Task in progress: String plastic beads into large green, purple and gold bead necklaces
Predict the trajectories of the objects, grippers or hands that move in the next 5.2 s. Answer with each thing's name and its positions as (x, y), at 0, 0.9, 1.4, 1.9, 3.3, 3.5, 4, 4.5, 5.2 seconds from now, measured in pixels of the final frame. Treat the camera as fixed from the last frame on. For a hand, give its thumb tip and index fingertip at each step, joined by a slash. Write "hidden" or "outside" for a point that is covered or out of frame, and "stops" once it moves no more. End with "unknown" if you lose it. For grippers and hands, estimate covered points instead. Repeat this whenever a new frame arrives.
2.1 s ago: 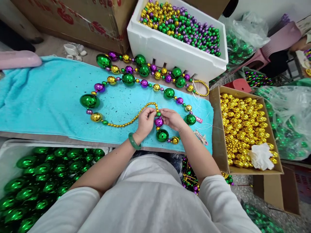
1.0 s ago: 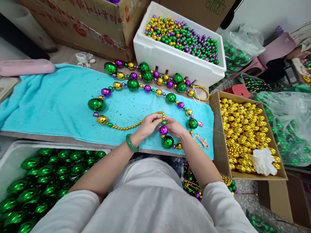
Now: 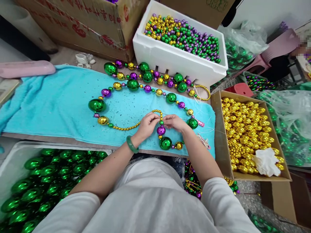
left hand: (159, 119)/(160, 122) (158, 114)/(156, 118) (160, 118)/(156, 120) (162, 118)/(162, 115) (162, 119)/(165, 112) (162, 120)/(166, 116) (161, 118)/(163, 121) (149, 122)/(150, 126) (162, 113)/(159, 115)
right hand: (162, 123)/(163, 123) (163, 112)/(167, 115) (165, 113)/(169, 115) (168, 116)/(170, 110) (165, 119)/(164, 120) (165, 120)/(165, 121) (169, 119)/(169, 120) (179, 122)/(177, 122) (172, 110)/(174, 113)

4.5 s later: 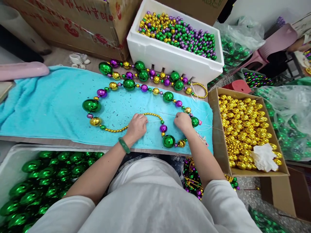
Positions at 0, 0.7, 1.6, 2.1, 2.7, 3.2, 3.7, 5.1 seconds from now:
left hand: (146, 122)/(146, 126) (158, 112)/(155, 114) (159, 115)/(157, 117) (163, 116)/(163, 112) (163, 115)/(162, 117) (162, 115)/(162, 116) (159, 116)/(163, 116) (155, 110)/(151, 112)
right hand: (176, 120)/(175, 121) (168, 109)/(170, 112) (165, 111)/(170, 113) (168, 113)/(168, 115) (165, 111)/(164, 108) (162, 119)/(161, 120) (161, 116)/(160, 114) (170, 110)/(172, 110)

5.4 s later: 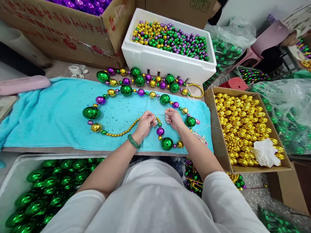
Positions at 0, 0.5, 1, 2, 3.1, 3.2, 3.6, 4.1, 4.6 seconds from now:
green, purple and gold bead necklace: (142, 116) (141, 113) (153, 117) hidden (155, 122) (154, 123) (153, 122) stops
small scissors: (201, 139) (201, 139) (201, 139) (201, 139) (171, 145) (170, 144) (169, 144) (176, 144) (209, 162)
left hand: (156, 116)/(152, 117) (158, 112)/(159, 111) (172, 126)/(170, 127) unknown
right hand: (162, 111)/(167, 113) (157, 116)/(158, 117) (177, 108)/(176, 110) (204, 119)/(201, 119) (174, 135)/(168, 133) (172, 133)/(166, 131) (169, 134)/(163, 132) (176, 136)/(171, 129) (198, 149)/(197, 149)

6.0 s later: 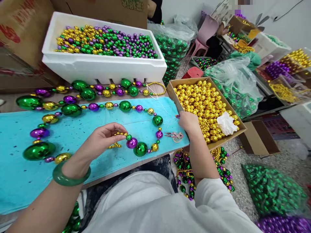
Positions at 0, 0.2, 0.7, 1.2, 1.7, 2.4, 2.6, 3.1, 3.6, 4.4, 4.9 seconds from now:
pink lighter: (178, 116) (173, 111) (140, 128) (135, 132) (136, 128) (137, 128) (137, 128) (137, 129) (137, 131) (147, 122) (172, 119)
left hand: (128, 136)/(125, 134) (128, 135)/(125, 133) (128, 135)/(126, 130) (126, 139)/(124, 132) (129, 135)/(127, 127) (130, 134)/(128, 126) (131, 134)/(128, 126) (130, 136)/(128, 126) (132, 137)/(129, 126) (127, 142)/(127, 130) (127, 134)/(125, 126)
right hand: (179, 118)/(179, 118) (173, 115)/(172, 112) (140, 120)/(140, 133) (131, 126)/(138, 136) (133, 122)/(140, 131) (134, 124)/(142, 131) (134, 125)/(142, 131) (135, 126)/(141, 130) (134, 129)/(142, 132) (147, 120)/(148, 124) (152, 121)/(153, 116)

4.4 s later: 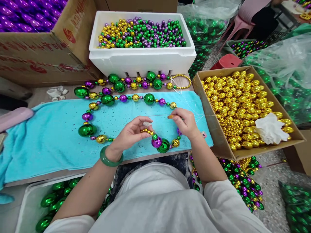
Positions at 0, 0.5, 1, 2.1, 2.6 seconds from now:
green, purple and gold bead necklace: (131, 123) (131, 124) (128, 128) (100, 101) hidden
pink lighter: (171, 117) (197, 116) (193, 117) stops
left hand: (151, 135)/(152, 123) (151, 126)/(149, 118) (152, 130)/(151, 124) unknown
right hand: (172, 115)/(172, 119) (175, 116)/(176, 111) (151, 129)/(156, 123) unknown

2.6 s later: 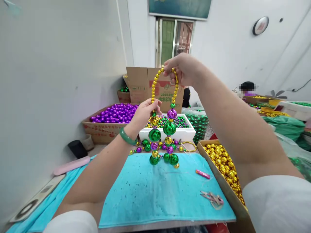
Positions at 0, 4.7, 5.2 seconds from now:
left hand: (159, 102)/(160, 105) outside (205, 219)/(199, 216)

